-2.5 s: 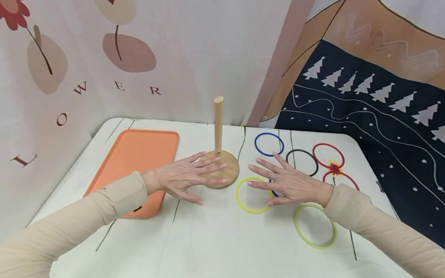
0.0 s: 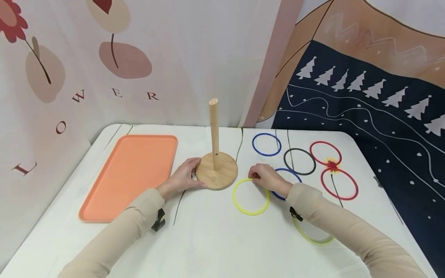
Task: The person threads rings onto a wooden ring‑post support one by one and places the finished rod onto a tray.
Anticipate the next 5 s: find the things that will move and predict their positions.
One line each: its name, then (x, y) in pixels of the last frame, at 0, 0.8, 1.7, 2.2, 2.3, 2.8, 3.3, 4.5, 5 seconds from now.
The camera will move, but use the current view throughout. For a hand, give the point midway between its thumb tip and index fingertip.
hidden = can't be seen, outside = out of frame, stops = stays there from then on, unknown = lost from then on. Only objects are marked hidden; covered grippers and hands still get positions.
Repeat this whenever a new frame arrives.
bright yellow ring: (251, 197) (254, 178) (242, 118) (219, 117) (219, 123) (220, 158) (218, 168) stops
right hand: (245, 180) (255, 164) (250, 114) (230, 113) (229, 119) (228, 152) (225, 159) stops

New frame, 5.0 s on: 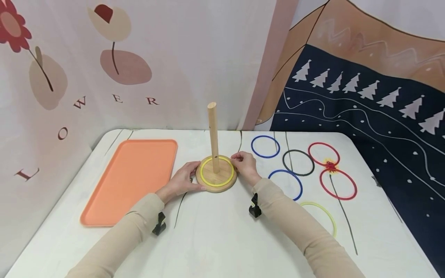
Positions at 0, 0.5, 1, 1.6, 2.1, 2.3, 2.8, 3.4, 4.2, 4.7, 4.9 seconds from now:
blue ring: (266, 147) (266, 147) (266, 147) (266, 147) (265, 147) (264, 147) (264, 148) (262, 148) (253, 124) (233, 109) (224, 114)
right hand: (225, 160) (236, 154) (255, 145) (273, 140) (273, 142) (273, 142) (273, 144) (270, 141) (261, 118) (242, 101) (233, 106)

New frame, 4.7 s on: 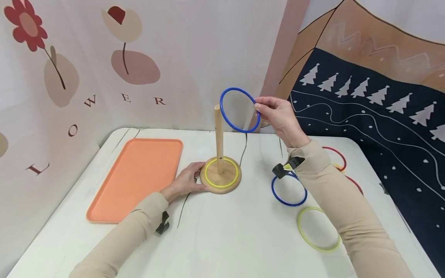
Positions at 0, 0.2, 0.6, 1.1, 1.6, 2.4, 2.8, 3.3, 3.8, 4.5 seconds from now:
blue ring: (240, 110) (231, 116) (223, 151) (223, 169) stops
right hand: (249, 103) (240, 108) (230, 139) (229, 159) (227, 160) (227, 161) (226, 161) (230, 159) (248, 155) (272, 161)

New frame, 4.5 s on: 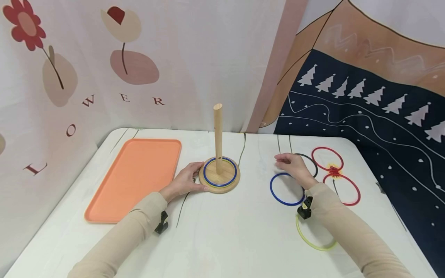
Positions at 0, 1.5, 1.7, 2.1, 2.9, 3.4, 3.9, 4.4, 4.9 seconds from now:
blue ring: (287, 189) (284, 189) (281, 190) (278, 191) (275, 186) (270, 171) (262, 143) (236, 115) (225, 134)
right hand: (270, 161) (270, 175) (271, 174) (270, 175) (272, 172) (271, 159) (266, 132) (242, 104) (230, 123)

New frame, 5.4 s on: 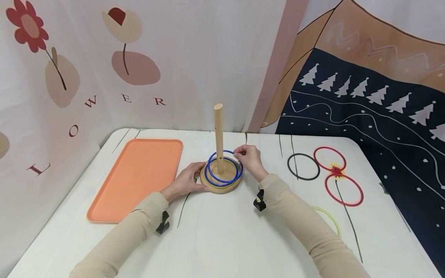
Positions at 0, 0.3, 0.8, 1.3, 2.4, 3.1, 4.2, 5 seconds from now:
right hand: (229, 154) (226, 157) (224, 157) (224, 157) (224, 158) (225, 159) (245, 157) (293, 198)

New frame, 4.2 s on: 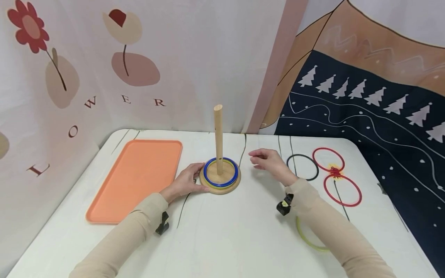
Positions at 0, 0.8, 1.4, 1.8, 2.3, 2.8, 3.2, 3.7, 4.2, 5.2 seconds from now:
pale yellow-green ring: (318, 229) (318, 229) (318, 229) (319, 229) (314, 229) (306, 216) (285, 180) (247, 132) (224, 126) (222, 171)
right hand: (245, 158) (292, 199) (298, 209) (298, 210) (297, 210) (293, 199) (282, 163) (253, 117) (231, 114) (224, 157)

